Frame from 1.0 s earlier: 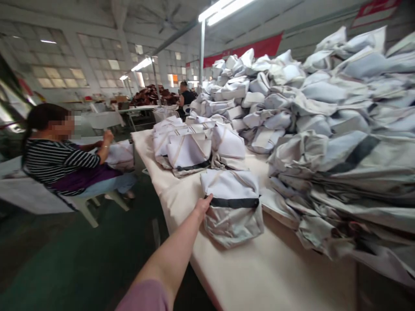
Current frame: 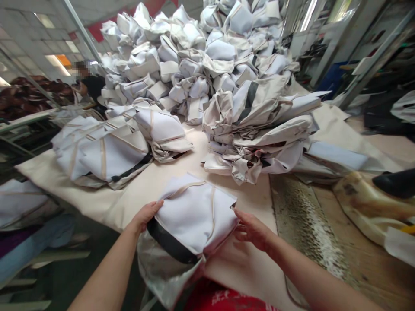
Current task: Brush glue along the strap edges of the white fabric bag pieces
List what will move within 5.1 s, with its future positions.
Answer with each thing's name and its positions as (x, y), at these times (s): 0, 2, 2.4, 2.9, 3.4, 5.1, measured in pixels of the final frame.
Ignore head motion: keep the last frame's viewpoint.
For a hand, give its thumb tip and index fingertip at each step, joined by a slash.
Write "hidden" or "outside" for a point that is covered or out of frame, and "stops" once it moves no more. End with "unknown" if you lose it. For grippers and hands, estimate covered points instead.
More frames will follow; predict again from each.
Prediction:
white and grey bag piece with black band: (188, 232) (267, 219) (272, 219) (275, 220) (264, 229) (262, 233)
small white sheet: (401, 244) hidden outside outside outside outside
left hand: (165, 202)/(167, 205) (268, 200)/(258, 183) (269, 200)/(259, 184) (271, 200)/(260, 183) (266, 200)/(259, 184) (288, 215)/(285, 206)

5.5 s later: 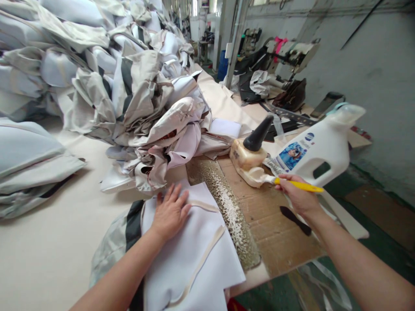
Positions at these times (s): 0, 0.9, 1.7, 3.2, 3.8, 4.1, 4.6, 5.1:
white and grey bag piece with black band: (176, 251) (186, 247) (181, 248) (183, 252) (182, 249) (183, 248) (183, 246) (183, 244)
yellow-handled glue brush: (295, 184) hidden (227, 177) (235, 206) (244, 220) (245, 216) (262, 242) (281, 310)
left hand: (188, 205)/(187, 193) (210, 211)/(208, 195) (208, 210)/(204, 197) stops

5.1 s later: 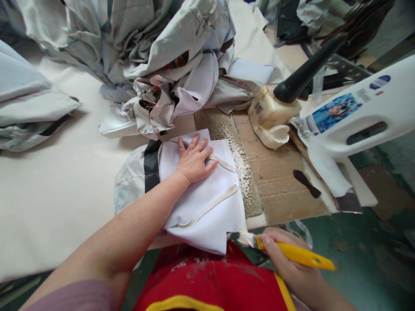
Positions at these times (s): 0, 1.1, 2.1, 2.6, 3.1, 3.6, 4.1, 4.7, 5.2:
white and grey bag piece with black band: (187, 190) (186, 197) (185, 201) (175, 228) (204, 183) (195, 183) (181, 187) (184, 183) (180, 183)
yellow-handled glue brush: (289, 251) (267, 176) hidden hidden (345, 168) (294, 177) (288, 192) (276, 142) (233, 116)
left hand: (217, 162)/(214, 152) (201, 254)/(208, 218) (190, 241)/(200, 231) unknown
right hand: (267, 238)/(264, 250) (255, 173)/(251, 175) unknown

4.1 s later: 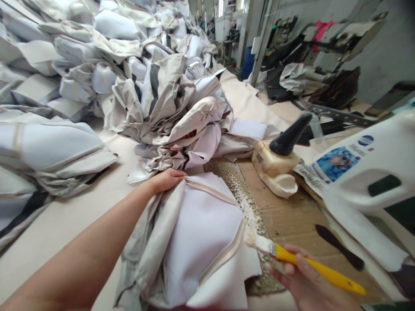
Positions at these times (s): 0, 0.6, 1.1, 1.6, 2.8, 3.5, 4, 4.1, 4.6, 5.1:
white and grey bag piece with black band: (191, 242) (194, 238) (191, 237) (190, 234) (192, 235) (193, 237) (192, 235) stops
yellow-handled glue brush: (305, 262) (280, 199) (238, 169) hidden (251, 193) (259, 209) (272, 218) (265, 210) (287, 235) (300, 283)
left hand: (187, 178)/(189, 179) (223, 203)/(225, 191) (226, 206)/(225, 194) (225, 206)/(224, 194) (227, 207)/(226, 194) stops
right hand: (300, 260)/(291, 250) (268, 195)/(267, 194) (230, 169)/(230, 173) unknown

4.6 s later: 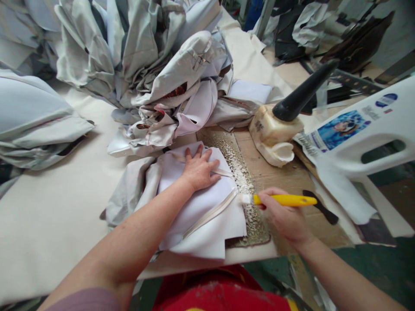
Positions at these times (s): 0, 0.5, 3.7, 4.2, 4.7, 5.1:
white and grey bag piece with black band: (182, 203) (182, 200) outside stops
white and grey bag piece with black band: (84, 50) (84, 50) (68, 44) outside (109, 244) (125, 241)
yellow-handled glue brush: (279, 200) (285, 240) hidden hidden (234, 224) (193, 228)
left hand: (220, 178)/(219, 165) (221, 178)/(220, 165) outside/(16, 41) unknown
right hand: (257, 195)/(257, 202) (263, 227)/(263, 238) unknown

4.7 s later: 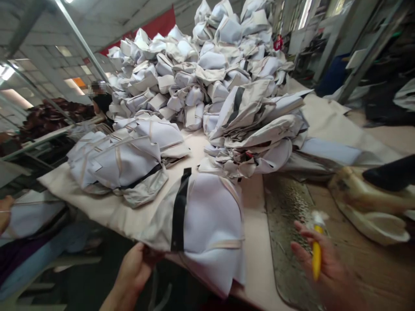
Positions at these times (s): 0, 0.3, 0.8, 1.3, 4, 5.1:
white and grey bag piece with black band: (198, 225) (199, 231) (213, 229) (260, 239) (252, 236) (251, 238)
yellow-handled glue brush: (318, 244) (265, 243) (265, 239) (331, 260) outside (326, 199)
left hand: (148, 238)/(153, 231) (159, 214)/(153, 210) unknown
right hand: (293, 248)/(298, 236) (250, 248)/(255, 237) (253, 239)/(255, 230) (329, 275)/(317, 253) outside (313, 197)/(313, 206)

